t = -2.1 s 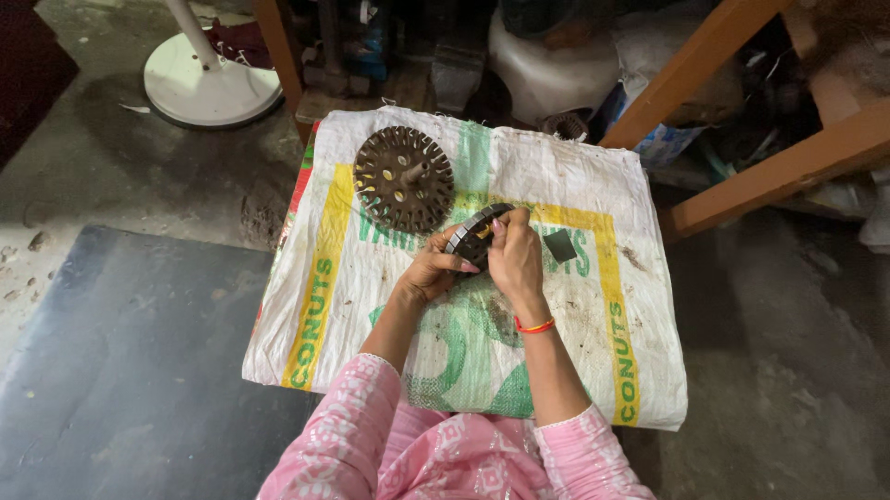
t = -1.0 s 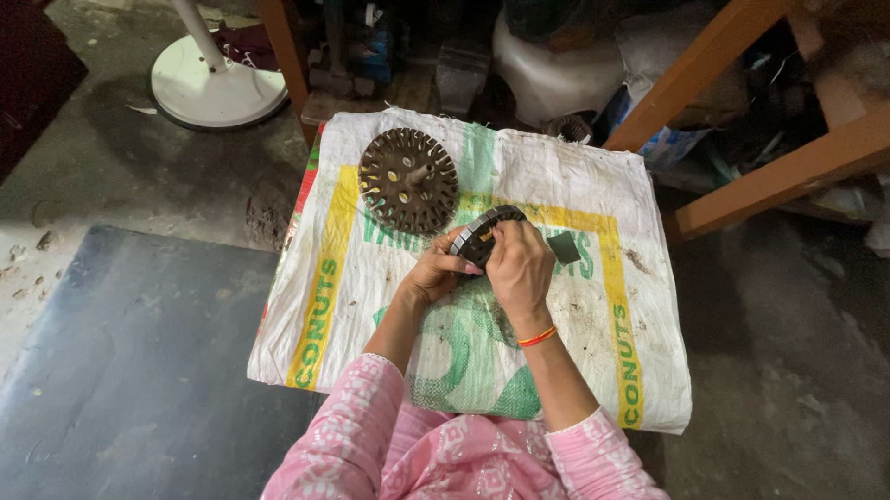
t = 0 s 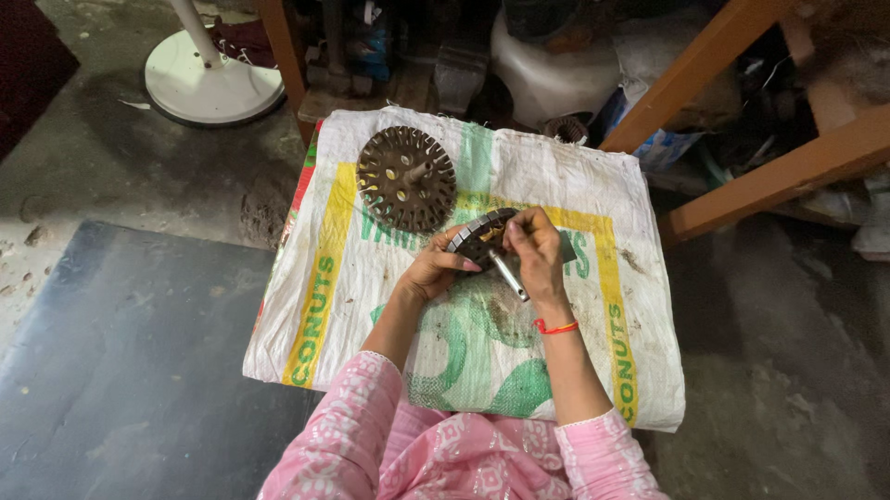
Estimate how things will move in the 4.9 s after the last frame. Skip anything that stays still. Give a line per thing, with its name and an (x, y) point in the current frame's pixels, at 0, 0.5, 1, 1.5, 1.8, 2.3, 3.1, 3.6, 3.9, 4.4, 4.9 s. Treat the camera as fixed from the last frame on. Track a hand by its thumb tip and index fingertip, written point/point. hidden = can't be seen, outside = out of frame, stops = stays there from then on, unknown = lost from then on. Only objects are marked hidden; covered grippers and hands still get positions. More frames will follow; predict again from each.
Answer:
small dark motor stator with yellow coils and shaft: (487, 240) (481, 237) (482, 238) (483, 238) (483, 239) (483, 240) (485, 241) (485, 238) (488, 238) (486, 237) (516, 247)
left hand: (470, 267)/(483, 229) (466, 262)/(477, 229) (468, 263)/(480, 227) (468, 264)/(481, 220) (468, 266)/(483, 224) (468, 267)/(482, 226) (465, 268)/(482, 227) (466, 262)/(477, 230) (468, 264)/(479, 234) (483, 271)/(484, 229) (534, 285)/(511, 234)
right hand: (510, 222)/(510, 227) (491, 225)/(504, 215) (489, 230)/(495, 230) (500, 225)/(503, 227) (502, 228)/(509, 218) (479, 243)/(489, 235) (480, 250)/(496, 247) (483, 240)/(494, 234) (480, 239)/(494, 239) (488, 236)/(494, 242) (549, 247)/(538, 241)

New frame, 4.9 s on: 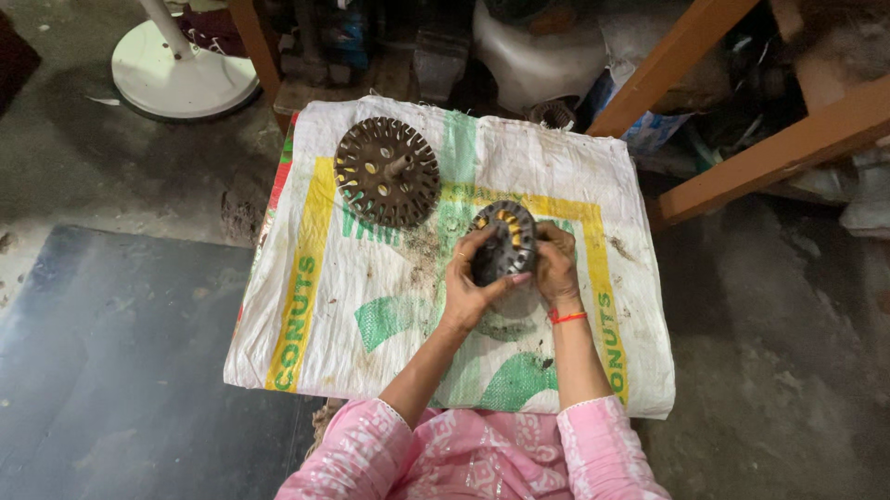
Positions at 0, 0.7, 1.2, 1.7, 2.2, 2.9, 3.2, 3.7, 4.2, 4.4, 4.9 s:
small dark motor stator with yellow coils and shaft: (502, 243) (503, 249) (501, 249) (482, 242) (475, 239) stops
left hand: (521, 282)/(496, 230) (531, 282)/(500, 229) (523, 271)/(515, 259) (496, 266)/(487, 249) (487, 252)/(482, 238) (476, 238)/(478, 233) (476, 249)/(481, 238) (486, 238)/(477, 243) (485, 241)/(469, 237) (511, 234)/(466, 233) (469, 233)/(463, 239)
right hand: (535, 241)/(524, 236) (554, 244)/(537, 230) (530, 239)/(521, 239) (506, 234)/(499, 244) (495, 244)/(502, 226) (485, 250)/(501, 233) (476, 253)/(501, 231) (476, 254)/(507, 232) (476, 248)/(485, 242) (470, 256)/(484, 238) (469, 251)/(496, 231)

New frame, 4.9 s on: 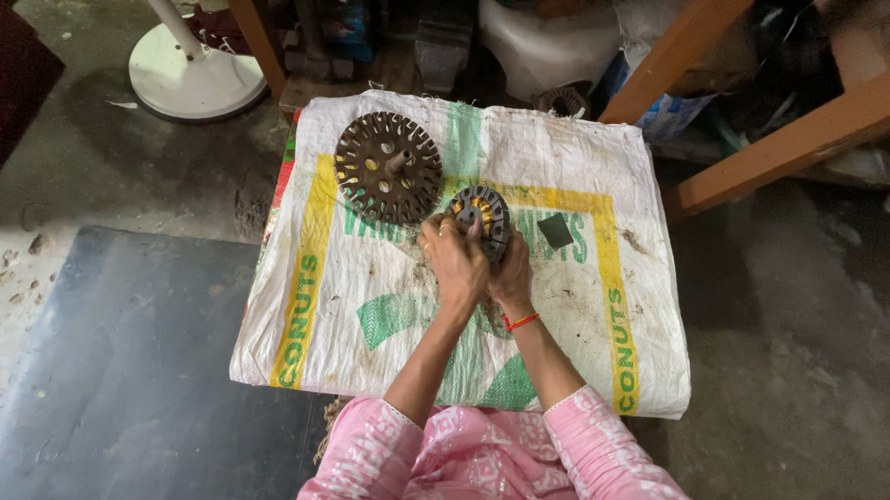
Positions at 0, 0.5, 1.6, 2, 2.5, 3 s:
left hand: (472, 229)/(466, 236) (488, 230)/(475, 231) (484, 224)/(472, 217) stops

